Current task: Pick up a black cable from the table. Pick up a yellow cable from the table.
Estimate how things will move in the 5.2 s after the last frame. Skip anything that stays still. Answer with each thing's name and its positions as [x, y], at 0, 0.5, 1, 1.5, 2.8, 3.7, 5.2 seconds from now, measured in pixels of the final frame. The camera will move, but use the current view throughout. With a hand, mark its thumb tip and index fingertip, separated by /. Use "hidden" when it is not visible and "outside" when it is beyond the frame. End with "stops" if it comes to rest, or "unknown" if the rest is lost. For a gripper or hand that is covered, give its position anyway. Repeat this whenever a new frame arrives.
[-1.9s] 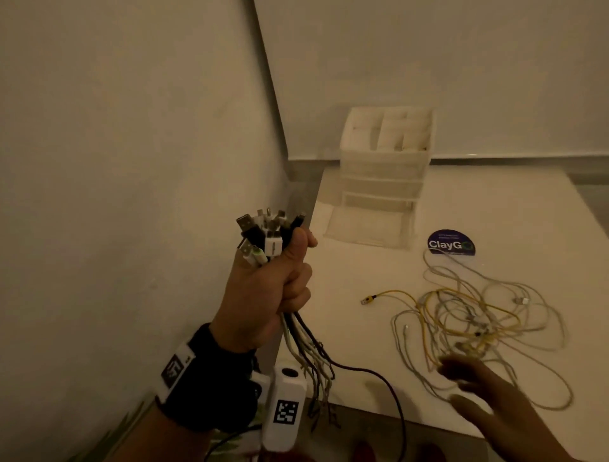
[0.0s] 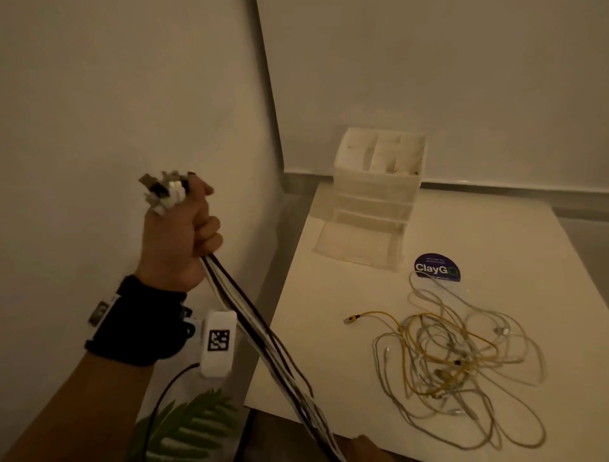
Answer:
bundle of black and white cables: [224, 284] [268, 322] [298, 315] [398, 284] [394, 261] [275, 262] hidden
yellow cable: [419, 341] [419, 341] [422, 313] [477, 239] [451, 292] [382, 245] hidden
left hand: [198, 177]/[206, 196] [272, 242]/[282, 257] [312, 240]/[324, 257] [405, 193]/[416, 230] [430, 257]/[424, 272] [274, 186]/[278, 195] unknown
right hand: outside [374, 318]/[372, 292] [433, 257]/[436, 272] [434, 251]/[420, 260] [433, 305]/[455, 335] [459, 310]/[455, 331] unknown

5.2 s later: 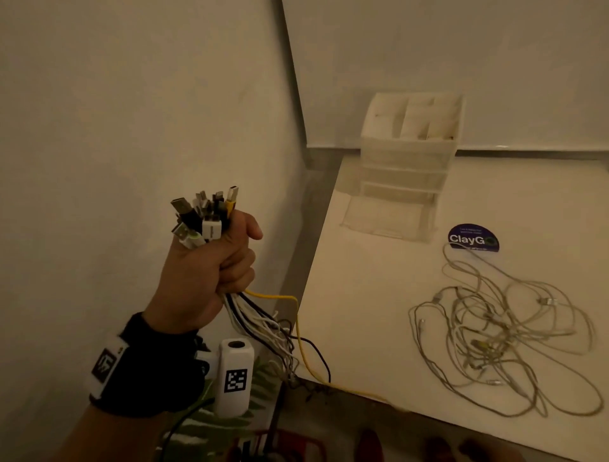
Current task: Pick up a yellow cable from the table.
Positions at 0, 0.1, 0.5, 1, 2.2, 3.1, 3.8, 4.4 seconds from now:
bundle of black and white cables: hidden hidden [297, 334] [362, 326] [430, 311] [422, 298] [388, 307] [372, 302]
yellow cable: hidden hidden [319, 246] [388, 345] [468, 326] [459, 314] [428, 316] [409, 311]
white cable: hidden hidden hidden hidden hidden hidden [430, 317] [457, 322]
off-white braided cable: hidden hidden hidden hidden [572, 363] outside outside outside

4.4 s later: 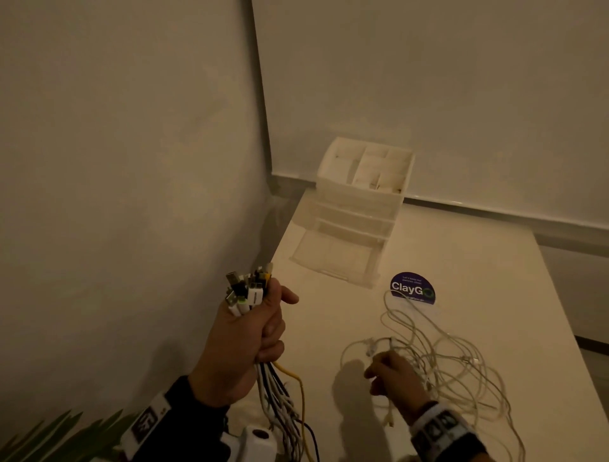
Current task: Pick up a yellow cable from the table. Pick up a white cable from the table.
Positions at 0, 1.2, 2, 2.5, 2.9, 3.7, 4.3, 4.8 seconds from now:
bundle of black and white cables: [265, 370] [255, 315] [310, 313] [322, 291] [377, 312] [286, 357] hidden hidden
yellow cable: [301, 383] [302, 352] [338, 338] [343, 348] [332, 357] [311, 374] hidden hidden
white cable: [381, 376] [379, 378] [414, 306] [434, 290] [418, 324] [375, 353] hidden hidden
left hand: [279, 278]/[294, 299] [249, 213]/[267, 247] [313, 230]/[314, 247] [358, 264]/[355, 255] [412, 297]/[401, 322] [328, 289]/[328, 309] unknown
right hand: [376, 369]/[374, 369] [423, 407]/[425, 430] [449, 341]/[440, 354] [457, 310]/[447, 318] [466, 303]/[443, 313] [439, 435]/[434, 447] unknown

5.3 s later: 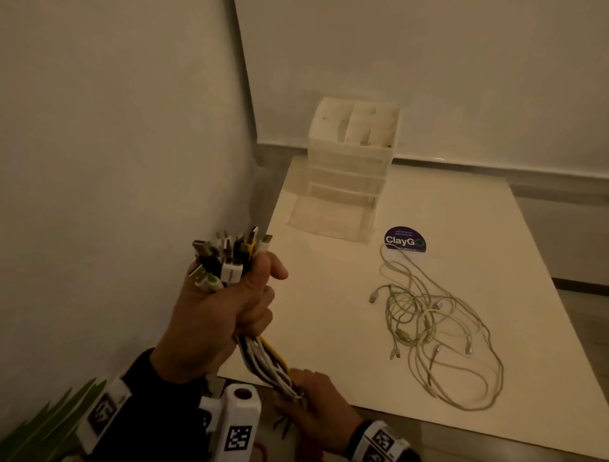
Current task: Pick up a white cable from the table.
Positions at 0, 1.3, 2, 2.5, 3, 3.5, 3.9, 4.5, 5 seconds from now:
bundle of black and white cables: [249, 338] [297, 306] [379, 270] [328, 249] [326, 257] [409, 223] [344, 248] [379, 244] [331, 251]
yellow cable: [274, 354] [324, 305] hidden hidden [348, 269] [361, 266] [369, 264] [362, 264] [356, 264]
off-white braided cable: [495, 357] [415, 277] [406, 240] [371, 271] [415, 242] [456, 255] [424, 235] [423, 247] [407, 235]
left hand: [265, 259]/[281, 277] [292, 229]/[295, 248] [394, 199]/[405, 211] [314, 181]/[323, 201] [343, 178]/[318, 219] [444, 209]/[439, 217] [345, 169]/[344, 193] [414, 235]/[409, 231] [341, 176]/[334, 199]
right hand: [272, 398]/[285, 398] [402, 249]/[402, 249] [393, 226]/[390, 225] [376, 293]/[367, 292] [440, 251]/[436, 260] [442, 224]/[436, 229] [433, 275]/[425, 289] [433, 240]/[439, 263] [418, 261]/[419, 277]

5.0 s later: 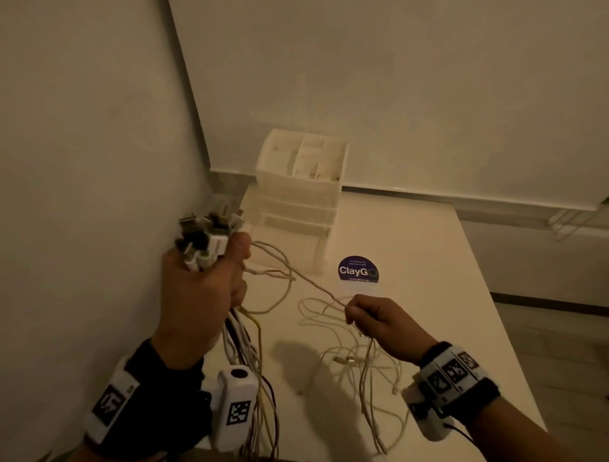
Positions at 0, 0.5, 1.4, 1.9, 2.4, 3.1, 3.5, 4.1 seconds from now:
bundle of black and white cables: [231, 319] [237, 308] [240, 353] [179, 408] [152, 420] [156, 365] [179, 335] [175, 435]
yellow cable: [259, 333] [235, 379] [266, 367] [207, 414] [186, 435] [183, 403] [226, 393] outside
off-white braided cable: [324, 291] [356, 238] [304, 336] [255, 440] outside hidden hidden hidden
left hand: [245, 234]/[238, 259] [270, 301]/[261, 316] [272, 279]/[265, 296] [232, 338]/[225, 358] [196, 331]/[199, 354] [98, 307]/[144, 315] [33, 264]/[105, 302] [169, 312]/[205, 328]
right hand: [350, 307]/[350, 325] [394, 263]/[384, 269] [343, 382]/[332, 390] unknown

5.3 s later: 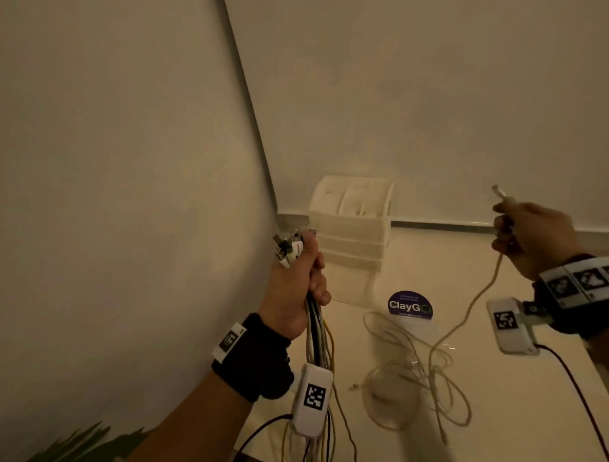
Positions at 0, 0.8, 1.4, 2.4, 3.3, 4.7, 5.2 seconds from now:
bundle of black and white cables: [314, 314] [317, 322] [308, 322] [353, 301] [274, 288] hidden hidden
yellow cable: [332, 348] hidden hidden hidden [297, 304] hidden hidden
thick white cable: [457, 326] [341, 305] [318, 293] [379, 321] [346, 275] hidden hidden
left hand: [311, 233]/[320, 262] [337, 264]/[335, 272] [318, 253]/[314, 271] [389, 295]/[390, 299] [265, 220]/[270, 235] unknown
right hand: [509, 199]/[492, 208] [329, 282]/[330, 273] [314, 297]/[321, 296] [378, 319]/[378, 329] [421, 332]/[413, 333] unknown

